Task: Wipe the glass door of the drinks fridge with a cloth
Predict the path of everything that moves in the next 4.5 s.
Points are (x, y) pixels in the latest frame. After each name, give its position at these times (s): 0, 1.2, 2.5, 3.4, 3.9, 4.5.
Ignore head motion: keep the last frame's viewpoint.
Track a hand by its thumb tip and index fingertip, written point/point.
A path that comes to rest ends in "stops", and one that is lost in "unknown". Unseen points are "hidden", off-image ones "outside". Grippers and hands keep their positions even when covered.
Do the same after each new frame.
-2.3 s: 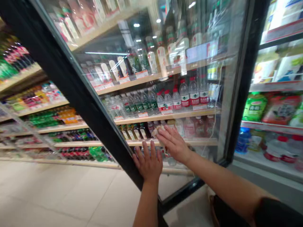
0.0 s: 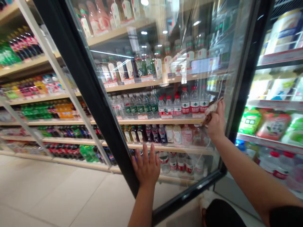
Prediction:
crumpled beige cloth: (211, 112) (159, 124) (156, 119) (156, 119) (152, 134) (147, 132)
right hand: (212, 115)/(219, 102) (165, 137)/(157, 128) (164, 134)/(155, 124) (166, 135)/(156, 125) (161, 143)/(150, 136) (159, 144)/(147, 136)

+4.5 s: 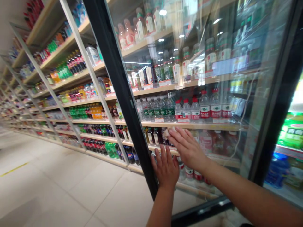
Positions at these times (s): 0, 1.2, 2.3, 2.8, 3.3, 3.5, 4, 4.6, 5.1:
crumpled beige cloth: (167, 134) (214, 116) (244, 139) (237, 116) (203, 115) (184, 135) (166, 135) (194, 127) (212, 132)
right hand: (178, 148)/(168, 139) (214, 128)/(215, 116) (251, 134)/(258, 125) (237, 119)/(243, 106) (203, 128)/(203, 115) (190, 144)/(183, 135) (178, 145)/(166, 138) (201, 140)/(194, 129) (214, 137)/(213, 127)

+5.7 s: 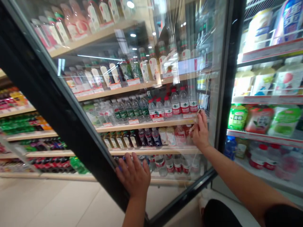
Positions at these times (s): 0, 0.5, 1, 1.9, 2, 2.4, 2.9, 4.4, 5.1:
crumpled beige cloth: (197, 122) (212, 119) (202, 117) (163, 125) (155, 142) (149, 144) (135, 146) (147, 142) (182, 127)
right hand: (197, 125)/(198, 114) (214, 120)/(217, 112) (201, 119)/(205, 111) (167, 136)/(161, 127) (163, 149)/(152, 144) (158, 151)/(146, 144) (147, 156)/(132, 150) (158, 147)/(146, 142) (184, 131)/(182, 121)

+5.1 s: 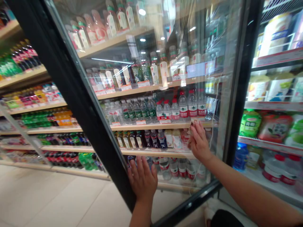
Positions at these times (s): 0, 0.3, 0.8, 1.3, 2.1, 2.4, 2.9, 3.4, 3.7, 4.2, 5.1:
crumpled beige cloth: (192, 129) (208, 117) (215, 138) (204, 155) (173, 161) (159, 159) (156, 160) (160, 171) (140, 162) (150, 172) (147, 169)
left hand: (152, 164)/(144, 159) (152, 164)/(144, 158) (152, 164)/(145, 158) (152, 164)/(144, 158) (153, 164)/(145, 158) (154, 164)/(145, 158) (162, 181)/(156, 172) (167, 176)/(168, 169) (150, 168)/(151, 160) (157, 179)/(158, 169) (160, 171)/(153, 163)
right hand: (193, 133)/(192, 124) (208, 121)/(210, 110) (218, 136)/(224, 127) (206, 150)/(213, 141) (176, 167)/(171, 159) (166, 171)/(158, 162) (159, 171)/(154, 159) (184, 153)/(183, 142) (183, 154)/(181, 143) stops

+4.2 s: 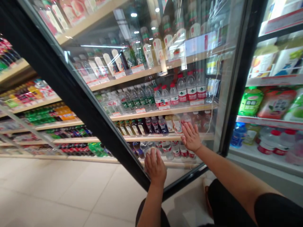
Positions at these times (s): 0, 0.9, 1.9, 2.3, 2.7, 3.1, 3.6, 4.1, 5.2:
crumpled beige cloth: (151, 153) (148, 151) (158, 151) (168, 123) (165, 129) (155, 131) (140, 120) (151, 121) (171, 102)
left hand: (159, 158)/(159, 150) (161, 151)/(154, 145) (159, 165)/(157, 151) (159, 147)/(151, 138) (157, 146)/(152, 138) (157, 146)/(152, 138) (156, 146)/(152, 138) stops
right hand: (182, 136)/(180, 126) (183, 136)/(181, 127) (168, 154)/(159, 150) (167, 127)/(170, 113) (163, 139)/(165, 127) (163, 140)/(152, 135) (154, 134)/(140, 126) (161, 132)/(149, 125) (177, 118)/(171, 108)

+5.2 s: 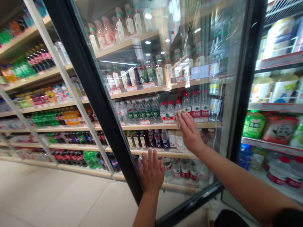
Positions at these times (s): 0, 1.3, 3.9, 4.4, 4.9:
crumpled beige cloth: (180, 118) (224, 133) (203, 150) (187, 127) (145, 173)
right hand: (184, 133)/(180, 123) (221, 133)/(229, 126) (198, 160)/(202, 148) (186, 142)/(185, 130) (155, 183)/(144, 181)

